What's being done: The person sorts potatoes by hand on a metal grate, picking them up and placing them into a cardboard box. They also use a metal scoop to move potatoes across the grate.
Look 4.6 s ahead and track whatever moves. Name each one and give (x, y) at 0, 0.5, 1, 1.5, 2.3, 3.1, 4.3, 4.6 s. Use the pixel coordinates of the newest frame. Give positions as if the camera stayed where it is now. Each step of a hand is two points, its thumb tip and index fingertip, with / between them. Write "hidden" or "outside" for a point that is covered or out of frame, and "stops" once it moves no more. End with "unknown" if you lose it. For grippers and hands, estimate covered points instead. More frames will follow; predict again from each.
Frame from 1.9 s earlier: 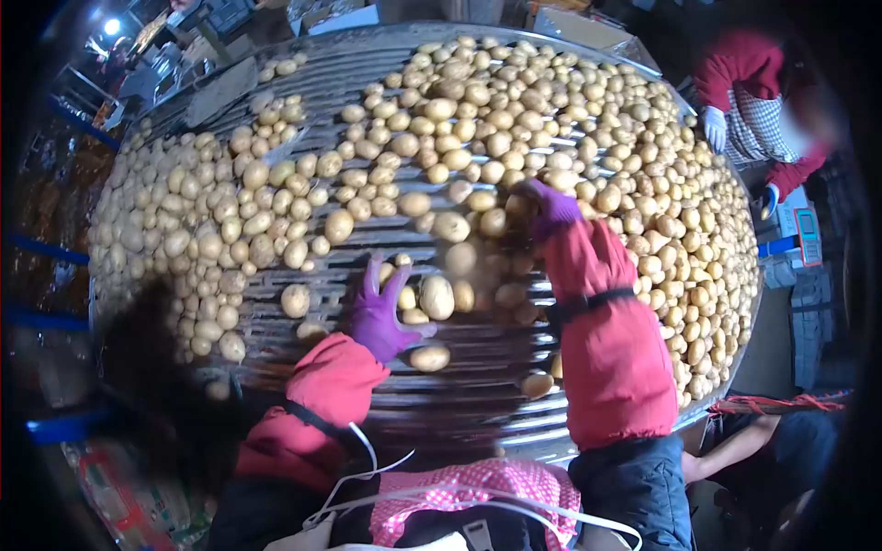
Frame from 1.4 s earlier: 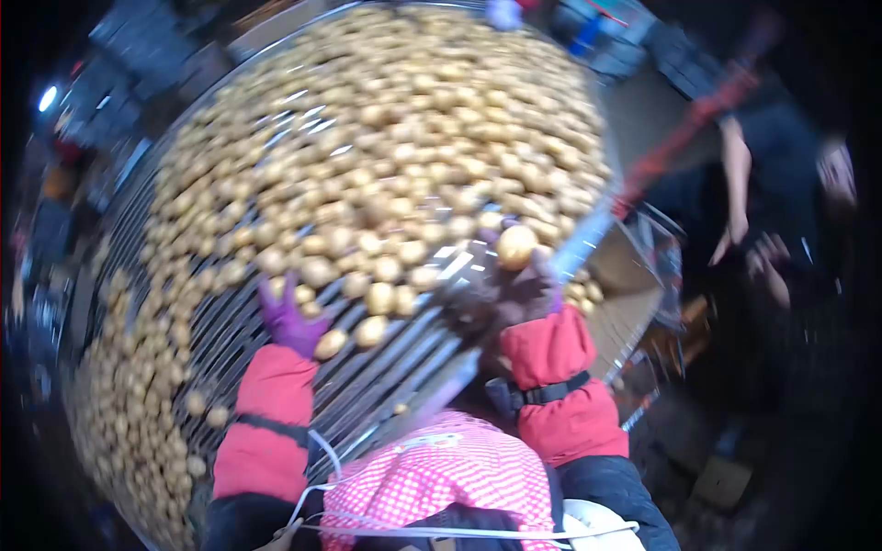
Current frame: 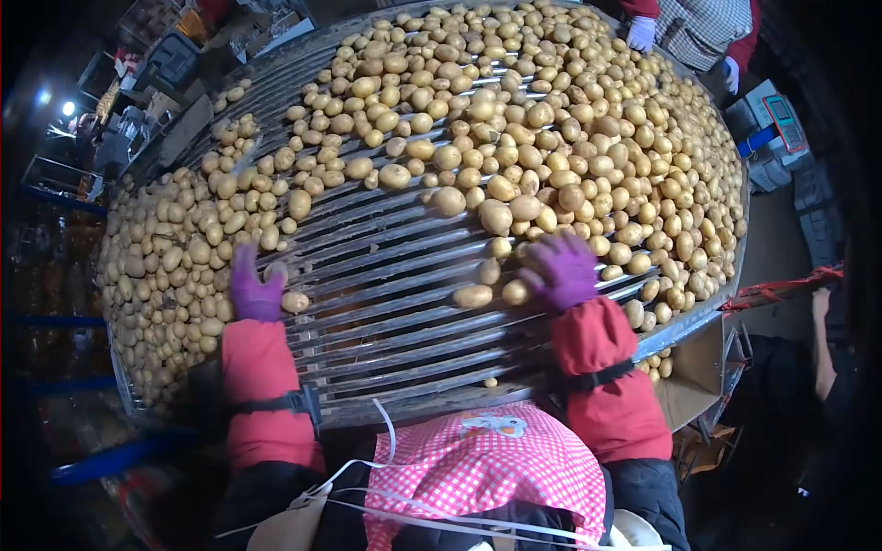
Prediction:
oval yellow potato: hidden (509, 218) (635, 324) (634, 340) hidden hidden hidden hidden
large tan potato: (449, 201) (449, 201) (494, 212) (580, 287) (671, 461) hidden hidden hidden
left hand: (279, 269)/(257, 244) (430, 254)/(422, 215) (491, 196)/(502, 199) (588, 266)/(594, 258) (669, 417)/(671, 409) (295, 281)/(302, 262) (245, 409)/(230, 392) (211, 453)/(196, 460)
right hand: (526, 278)/(528, 251) (501, 223)/(504, 204) (659, 315)/(644, 295) (656, 323)/(642, 311) (688, 459)/(692, 436) (541, 296)/(535, 266) (688, 294)/(690, 279) (407, 335)/(400, 305)

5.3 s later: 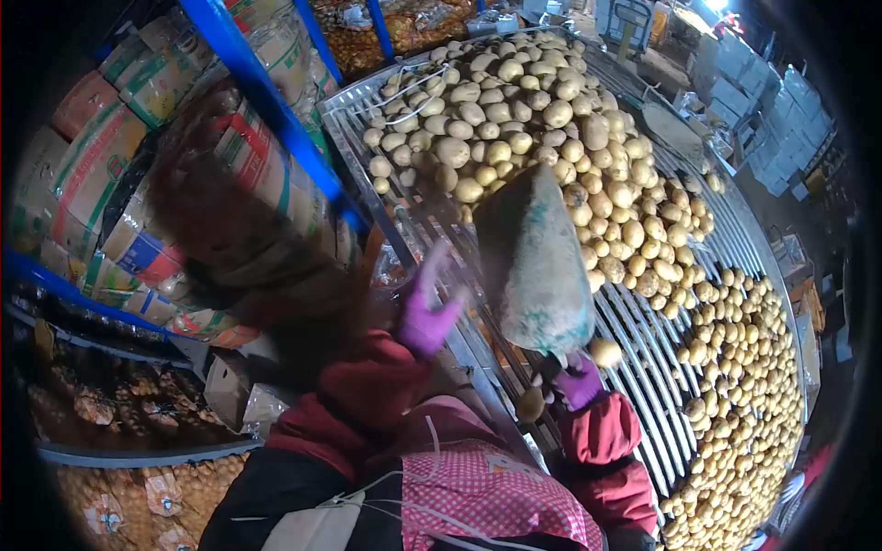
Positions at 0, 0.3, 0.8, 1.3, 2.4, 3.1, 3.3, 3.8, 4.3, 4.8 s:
green metal scoop: (537, 262) (457, 208) (375, 143) (476, 194) (734, 384) (412, 160) (385, 133) (475, 144) (625, 219) (751, 402)
left hand: (464, 295)/(439, 245) (355, 232)/(335, 204) (357, 146)/(345, 135) (472, 202)/(455, 164) (702, 410)/(728, 353) (402, 193)/(381, 158) (384, 158)/(363, 139) (468, 167)/(453, 138) (609, 244)/(600, 204) (716, 420)/(745, 379)
right hand: (545, 364)/(539, 362) (503, 299)/(494, 286) (420, 216)/(427, 206) (492, 264)/(498, 255) (654, 451)/(658, 444) (436, 209)/(439, 212) (418, 182)/(426, 185) (480, 208)/(491, 207) (598, 291)/(609, 292) (677, 430)/(689, 429)

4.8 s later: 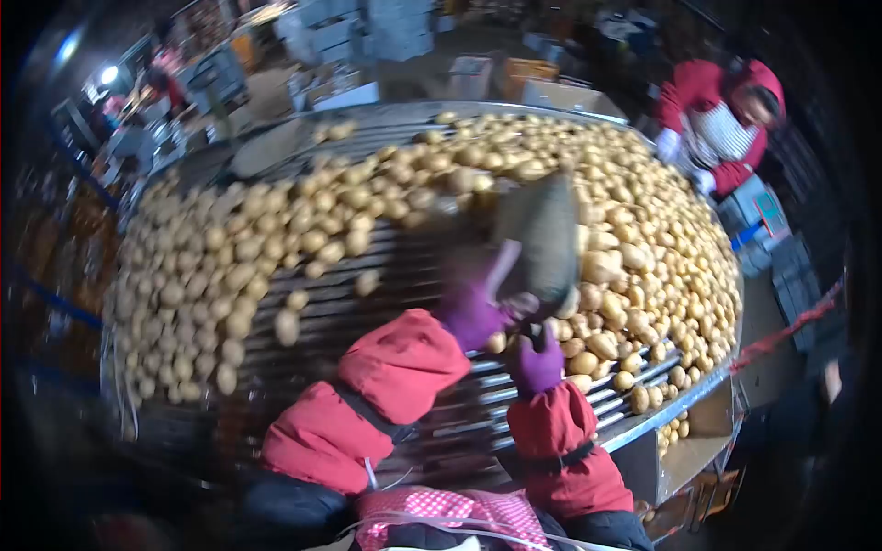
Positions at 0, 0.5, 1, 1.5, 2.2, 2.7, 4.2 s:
green metal scoop: (540, 245) (213, 439) (405, 346) (370, 424) (445, 355) stops
left hand: (529, 304)/(508, 242) (244, 491)/(183, 462) (416, 400)/(367, 340) (271, 409)/(274, 386) (441, 401)/(407, 371) (619, 329)/(616, 294) (704, 496)/(718, 477)
right hand: (520, 336)/(530, 316) (295, 480)/(280, 463) (447, 420)/(454, 406) (451, 457)/(446, 439) (635, 319)/(638, 296) (651, 273)/(648, 261) (704, 495)/(700, 491)

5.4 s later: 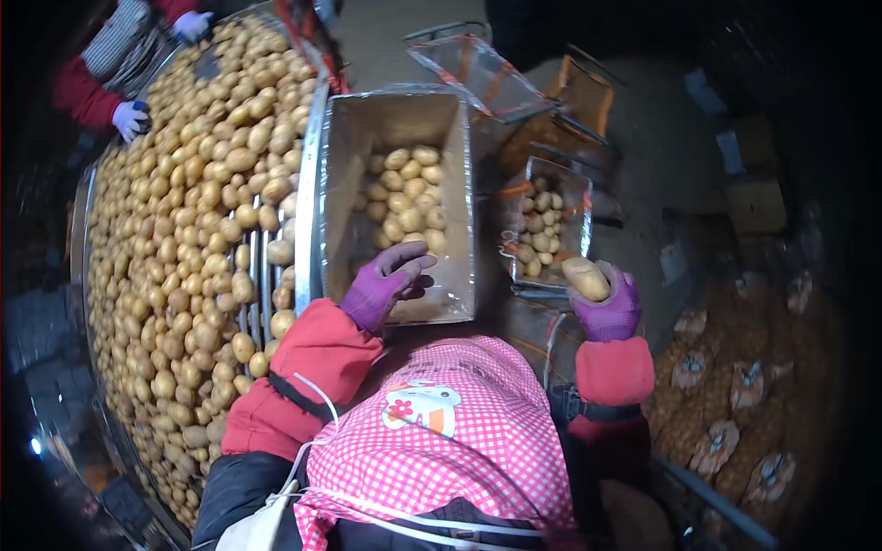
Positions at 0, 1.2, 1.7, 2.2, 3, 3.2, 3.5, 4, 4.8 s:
round yellow potato: hidden hidden (185, 262) (314, 205) (526, 229) (577, 237) hidden hidden hidden
oval yellow potato: hidden hidden hidden hidden (237, 292) (298, 256) (456, 232) hidden hidden
brown potato: hidden hidden hidden hidden hidden hidden hidden (219, 381) (198, 355)
left hand: (420, 266)/(427, 248) (222, 410)/(180, 390) (227, 368)/(183, 342) (197, 332)/(178, 309) (227, 276)/(236, 263) (279, 242)/(303, 229) (409, 252)/(420, 234) (230, 464)/(209, 461) (191, 355)/(188, 334)
right hand: (564, 291)/(593, 261) (206, 201)/(192, 180) (181, 270)/(180, 257) (333, 167)/(301, 181) (533, 197)/(512, 206) (579, 218)/(569, 216) (465, 234)/(461, 213) (325, 232)/(312, 215) (290, 258)/(283, 275)

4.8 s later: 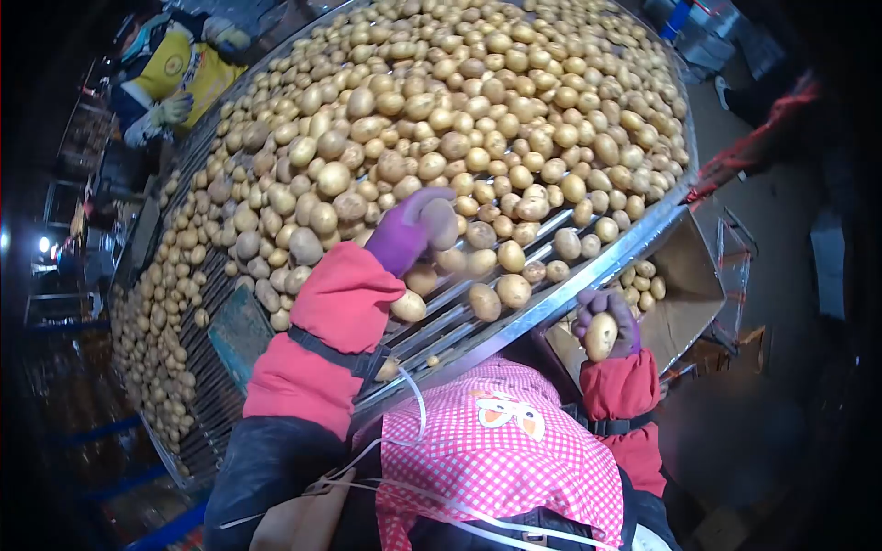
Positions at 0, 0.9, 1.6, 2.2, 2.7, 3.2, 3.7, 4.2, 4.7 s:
oval yellow potato: (601, 335) (625, 368) hidden hidden hidden hidden hidden hidden hidden
brown potato: (438, 223) (636, 320) hidden hidden hidden hidden hidden hidden hidden
oval yellow potato: hidden hidden hidden hidden hidden hidden hidden (523, 232) (672, 315)
left hand: (450, 224)/(456, 200) (525, 285)/(536, 234) (301, 349)/(305, 339) (441, 311)/(441, 257) (476, 317)/(478, 297) (547, 278)/(556, 251) (519, 303)/(523, 275) (370, 373)/(324, 326) (433, 330)/(414, 282)
right hand: (622, 293)/(598, 290) (669, 330)/(627, 317) (478, 319)/(486, 284) (566, 283)/(563, 274) (477, 230)/(474, 208) (702, 397)/(692, 384) (689, 350)/(693, 339) (526, 238)/(522, 213) (693, 316)/(680, 297)

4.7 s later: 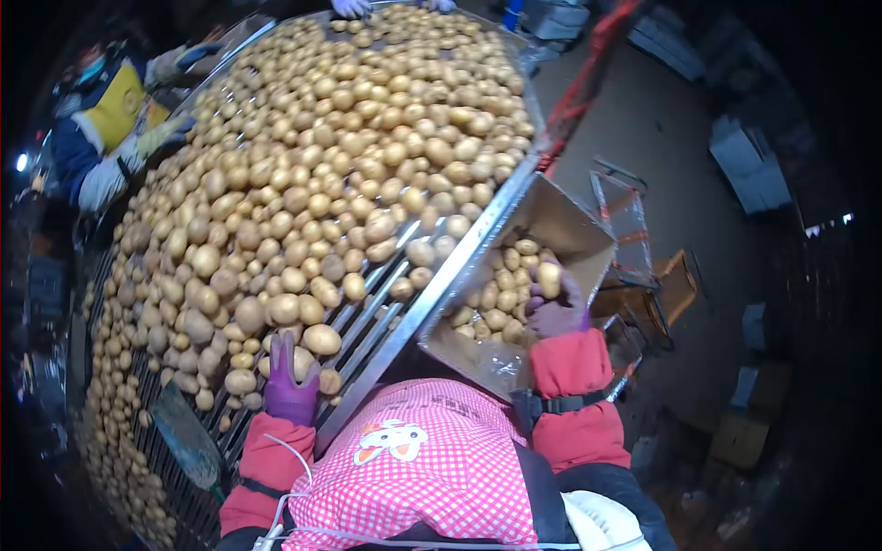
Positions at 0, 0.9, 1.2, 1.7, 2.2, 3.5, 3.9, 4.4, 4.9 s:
oval yellow potato: hidden hidden hidden hidden (264, 311) (529, 341) (494, 333) (501, 301) hidden
large tan potato: hidden hidden (358, 314) (358, 314) (358, 314) (508, 360) (527, 365) hidden hidden
round yellow potato: hidden hidden hidden hidden hidden (345, 323) (345, 323) (345, 323) (311, 325)
left hand: (320, 371)/(288, 332) (216, 404)/(197, 388) (263, 350)/(249, 320) (317, 322)/(317, 280) (273, 323)/(263, 292) (520, 370)/(533, 308) (511, 350)/(510, 317) (481, 285)/(505, 305) (276, 373)/(273, 352)
right hand: (570, 272)/(552, 260) (319, 306)/(311, 274) (329, 302)/(316, 268) (655, 295)/(638, 286) (437, 299)/(429, 278) (548, 349)/(520, 316) (548, 348)/(537, 347) (629, 355)/(623, 351) (342, 339)/(328, 310)

